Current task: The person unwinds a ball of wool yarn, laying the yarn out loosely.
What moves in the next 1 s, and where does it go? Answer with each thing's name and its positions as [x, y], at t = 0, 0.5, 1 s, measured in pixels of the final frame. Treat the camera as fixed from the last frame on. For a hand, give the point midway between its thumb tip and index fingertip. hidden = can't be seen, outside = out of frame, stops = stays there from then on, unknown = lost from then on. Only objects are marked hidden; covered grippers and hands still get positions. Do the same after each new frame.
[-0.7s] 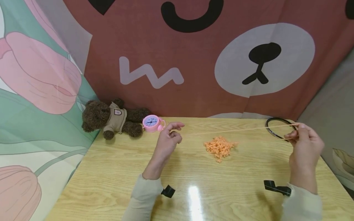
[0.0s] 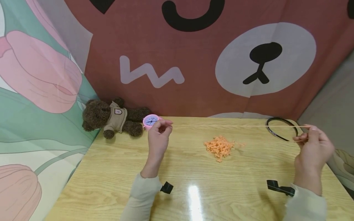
orange yarn strand: [238, 126] [236, 130] [231, 130]
left hand: [172, 125] [173, 124] [160, 119]
right hand: [310, 126] [305, 124] [294, 122]

